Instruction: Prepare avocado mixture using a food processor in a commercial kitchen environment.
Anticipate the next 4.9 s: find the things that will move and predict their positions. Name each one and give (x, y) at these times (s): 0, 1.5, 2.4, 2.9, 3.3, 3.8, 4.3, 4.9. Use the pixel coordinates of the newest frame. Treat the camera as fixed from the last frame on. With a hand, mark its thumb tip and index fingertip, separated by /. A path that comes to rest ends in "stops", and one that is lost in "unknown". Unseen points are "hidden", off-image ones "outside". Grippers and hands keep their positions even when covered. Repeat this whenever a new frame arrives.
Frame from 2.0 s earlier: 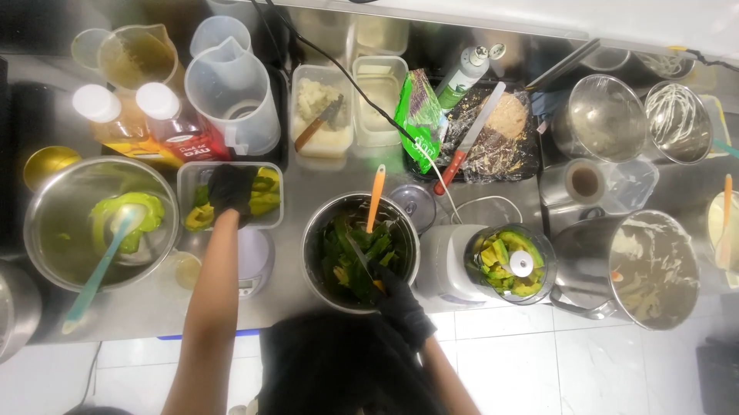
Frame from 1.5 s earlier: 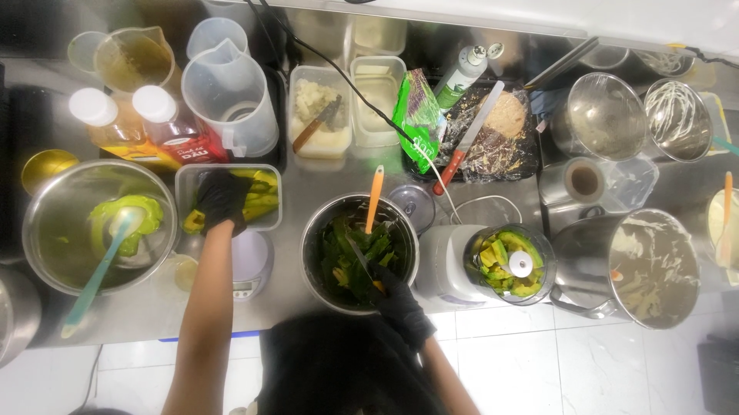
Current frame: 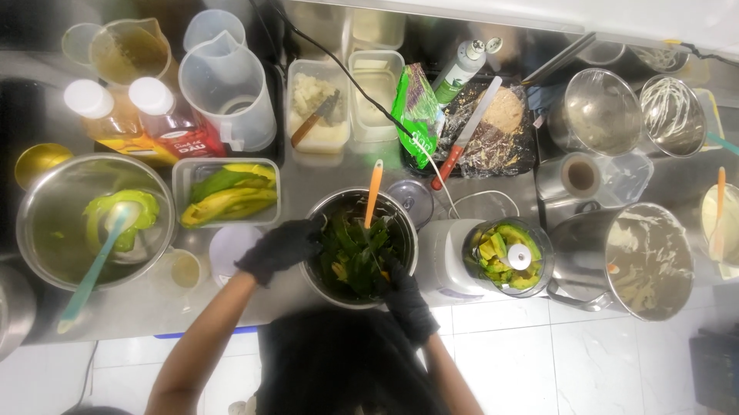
blue cloth: (538, 100) (538, 100) hidden hidden (508, 94) (592, 191) (621, 271) (552, 285)
left hand: (330, 245)/(337, 228) (467, 206)/(467, 191) (388, 141)/(401, 133) (416, 154)/(418, 143) (505, 135)/(509, 129) (601, 186)/(604, 179) (629, 308)/(637, 282) (574, 299)/(574, 283)
right hand: (385, 265)/(376, 254) (439, 346)/(443, 316) (521, 98)/(518, 83) (524, 78)/(522, 71) (528, 83)/(525, 83) (678, 218)/(675, 191) (658, 279)/(642, 259) (556, 290)/(556, 276)

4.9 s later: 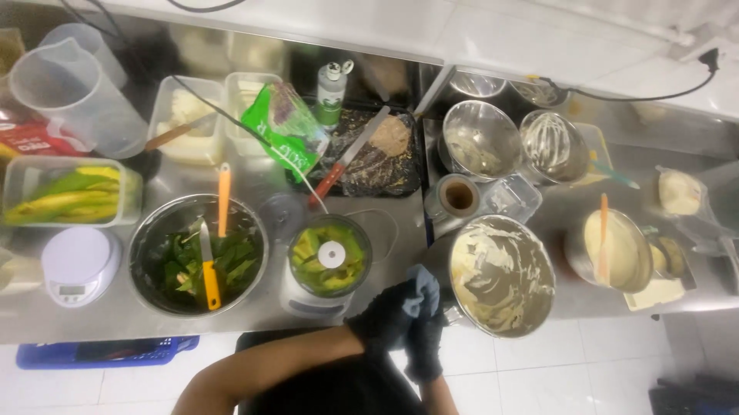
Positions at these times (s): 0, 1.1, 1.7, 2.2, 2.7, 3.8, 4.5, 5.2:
blue cloth: (420, 292) (393, 266) hidden hidden hidden (388, 243) (388, 243) (380, 263)
clear food processor lid: (283, 216) (287, 202) (327, 251) (328, 254) (329, 254) (333, 259) (330, 255) (323, 256)
left hand: (425, 301)/(428, 285) (301, 224)/(300, 225) (277, 248)/(302, 245) (286, 277)/(290, 226) (299, 253)/(302, 218) (332, 214)/(340, 204) (294, 277)/(321, 206) (348, 313)/(361, 314)
right hand: (420, 296)/(425, 283) (395, 290)/(406, 274) (391, 252)/(384, 224) (362, 242)/(364, 223) (363, 232)/(358, 222) (373, 268)/(381, 241) (324, 270)/(325, 253) (387, 276)/(391, 259)

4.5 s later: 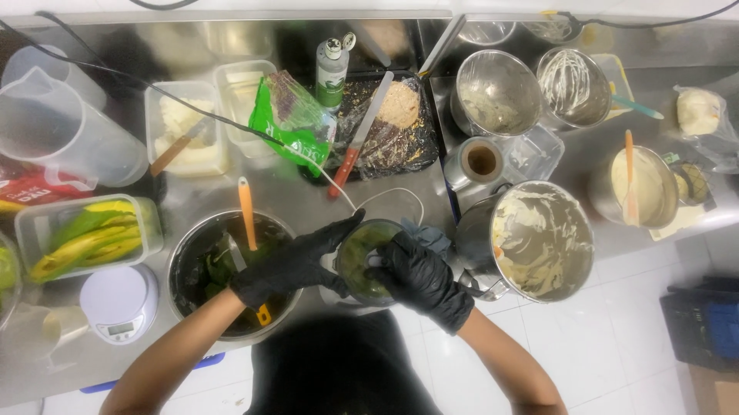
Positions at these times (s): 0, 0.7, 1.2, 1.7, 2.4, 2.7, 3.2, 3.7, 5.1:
blue cloth: (431, 240) (410, 248) (436, 285) (447, 288) (440, 318) (438, 292) (414, 252) stops
white food processor with avocado: (364, 271) (364, 271) (364, 271) (364, 271) (364, 271) (364, 271) (364, 271) (351, 282) (348, 283)
left hand: (346, 296)/(358, 213) (393, 309)/(405, 306) (411, 268)/(439, 264) (417, 285)/(437, 282) (437, 309)/(427, 307) (439, 285)/(437, 277) (465, 335)/(465, 302) (378, 286)/(396, 248) (370, 296)/(380, 275)
right hand: (374, 281)/(373, 264) (418, 259)/(420, 241) (422, 291)/(431, 269) (440, 276)/(428, 265) (415, 318)/(415, 300) (424, 321)/(419, 301) (397, 316)/(395, 281) (349, 312)/(383, 280) (349, 316)/(382, 284)

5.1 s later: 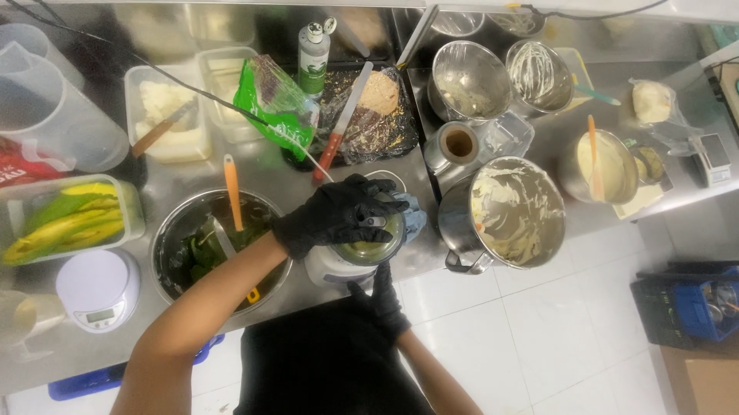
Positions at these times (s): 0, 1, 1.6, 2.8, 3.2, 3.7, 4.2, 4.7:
clear food processor lid: (368, 225) (366, 224) (364, 227) (367, 227) (361, 228) (352, 228) stops
white food processor with avocado: (356, 242) (352, 237) (352, 240) (343, 236) (343, 237) (345, 249) (348, 254) (342, 255)
left hand: (383, 241)/(392, 221) (368, 221)/(370, 189) (338, 196)/(352, 180) (337, 216)/(326, 181) (325, 208)/(335, 186) (328, 207)/(343, 189) (326, 212)/(339, 189) (325, 208)/(337, 189)
right hand: (354, 283)/(385, 249) (390, 196)/(382, 184) (393, 200)/(384, 189) (389, 201)/(382, 190) (390, 202)/(382, 187) (386, 205)/(380, 188) (409, 259)/(419, 235) (389, 229)/(394, 210)

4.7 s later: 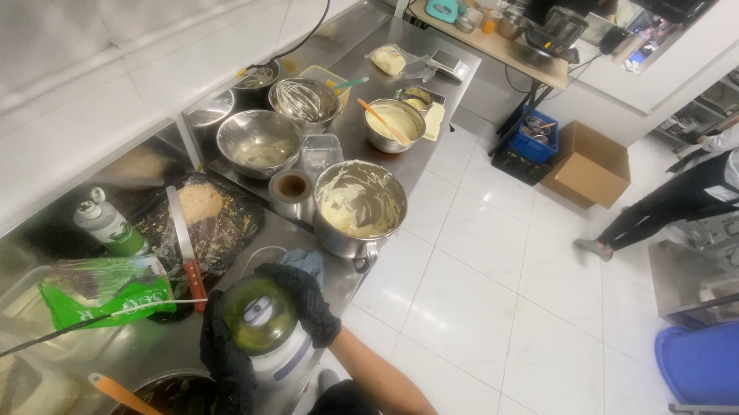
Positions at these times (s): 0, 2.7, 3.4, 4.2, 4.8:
white food processor with avocado: (271, 338) (269, 325) stops
right hand: (278, 286)/(269, 270) (280, 280)/(266, 271) (285, 277)/(271, 266) (293, 269)/(279, 265) (298, 268)/(284, 264)

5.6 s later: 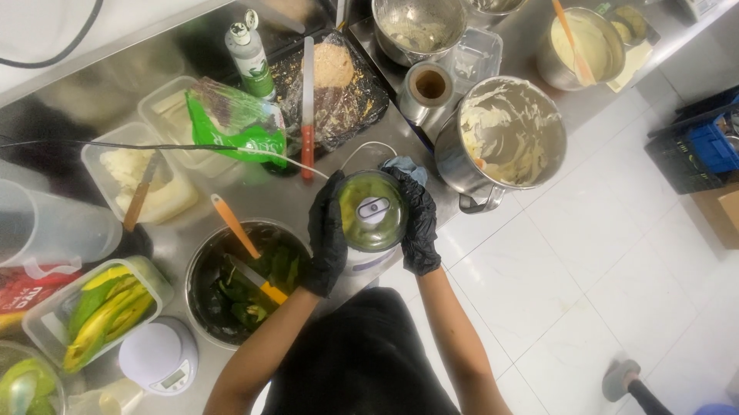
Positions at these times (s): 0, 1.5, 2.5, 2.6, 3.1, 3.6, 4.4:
left hand: (333, 200)/(338, 177) (334, 195)/(341, 172) (336, 190)/(346, 169) (336, 191)/(346, 169) (349, 196)/(346, 168) (376, 216)/(375, 190) (372, 213)/(378, 191)
right hand: (409, 185)/(395, 173) (404, 188)/(392, 170) (411, 202)/(406, 179) (414, 205)/(409, 183) (413, 205)/(409, 184) (422, 219)/(414, 200) (411, 209)/(407, 190)

